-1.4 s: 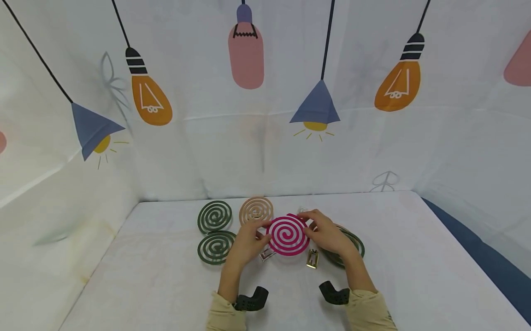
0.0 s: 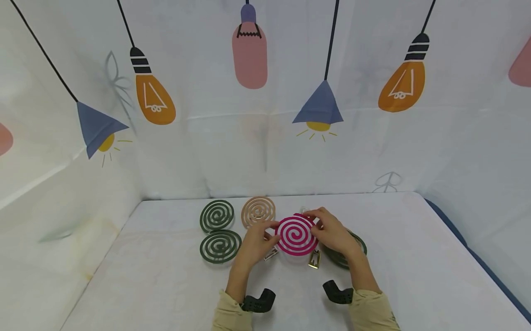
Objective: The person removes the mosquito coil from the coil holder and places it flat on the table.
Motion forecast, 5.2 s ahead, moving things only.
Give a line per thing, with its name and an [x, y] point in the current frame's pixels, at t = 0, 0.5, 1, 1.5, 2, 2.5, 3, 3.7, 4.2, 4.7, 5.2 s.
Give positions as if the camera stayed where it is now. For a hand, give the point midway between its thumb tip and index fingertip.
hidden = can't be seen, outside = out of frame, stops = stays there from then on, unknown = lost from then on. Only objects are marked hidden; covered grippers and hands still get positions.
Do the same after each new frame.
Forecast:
pink mosquito coil: [297, 235] [301, 235] [303, 234] [306, 234] [308, 233] [309, 233] [313, 234] [318, 235] [324, 237] [332, 238] [337, 239]
left hand: [281, 233] [285, 235] [288, 234] [291, 235] [292, 235] [294, 236] [298, 236] [304, 239] [309, 241] [316, 246] [320, 249]
right hand: [308, 224] [313, 224] [317, 222] [319, 222] [321, 221] [323, 221] [327, 221] [331, 222] [334, 224] [341, 226] [344, 228]

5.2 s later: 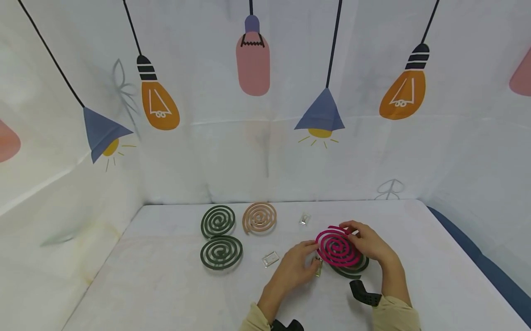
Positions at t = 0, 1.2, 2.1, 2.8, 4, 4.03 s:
left hand: [322, 256] [329, 267] [330, 268] [329, 265] [260, 224] [259, 223]
right hand: [346, 236] [349, 239] [349, 239] [343, 232] [316, 223] [315, 223]

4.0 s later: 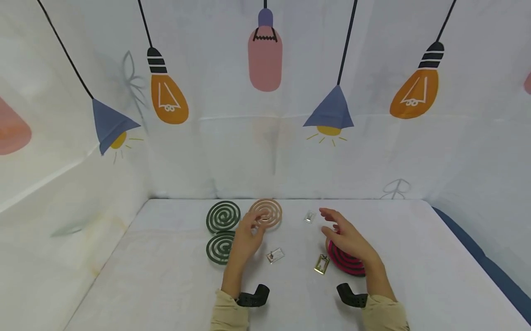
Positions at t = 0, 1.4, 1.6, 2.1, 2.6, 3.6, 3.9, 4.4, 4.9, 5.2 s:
left hand: [266, 220] [250, 214] [249, 214] [250, 215] [252, 215] [256, 220] [257, 221] [255, 217] [251, 213] [248, 212]
right hand: [322, 221] [296, 223] [292, 223] [286, 219] [282, 216] [276, 217] [277, 218] [279, 216] [280, 215] [282, 211]

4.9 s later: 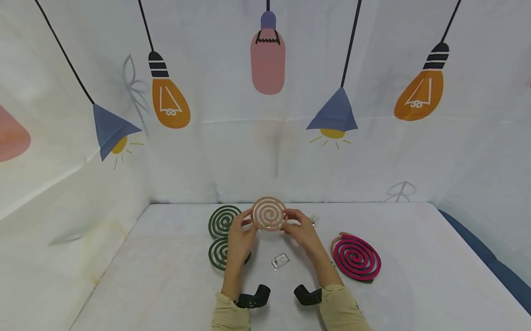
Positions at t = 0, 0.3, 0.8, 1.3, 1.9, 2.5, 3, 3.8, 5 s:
tan mosquito coil: [269, 213] [269, 213] [273, 217] [276, 219] [284, 223] [289, 226] [292, 227] [299, 229] [310, 232]
left hand: [254, 218] [251, 217] [254, 217] [257, 220] [266, 220] [272, 221] [274, 224] [281, 225] [292, 229]
right hand: [284, 220] [286, 215] [289, 212] [292, 213] [301, 217] [306, 217] [310, 220] [317, 222] [329, 228]

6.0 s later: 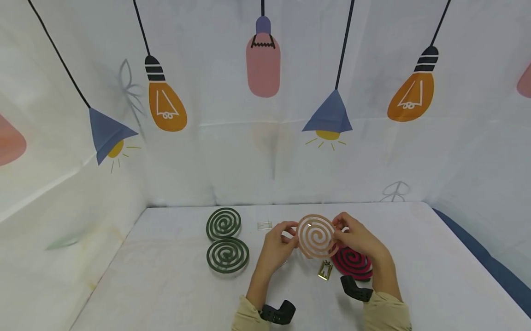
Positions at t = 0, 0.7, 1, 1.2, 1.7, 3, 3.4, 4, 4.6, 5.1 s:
tan mosquito coil: [317, 236] [319, 238] [320, 238] [322, 239] [326, 242] [339, 247] [343, 248] [347, 250] stops
left hand: [300, 234] [302, 236] [303, 237] [305, 238] [308, 240] [320, 248] [325, 251] [330, 256] [332, 260] [332, 262]
right hand: [336, 232] [338, 234] [339, 234] [340, 234] [342, 236] [354, 241] [357, 238] stops

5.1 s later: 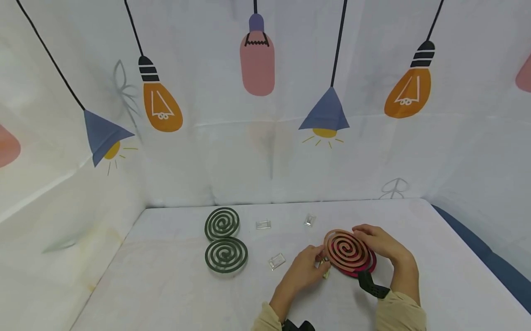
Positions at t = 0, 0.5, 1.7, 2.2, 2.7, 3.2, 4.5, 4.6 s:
left hand: [331, 260] [327, 256] [300, 238] [288, 234] [280, 231] [267, 230] [236, 230] [233, 231]
right hand: [357, 234] [351, 231] [326, 225] [314, 226] [307, 227] [297, 229] [275, 238] [273, 239]

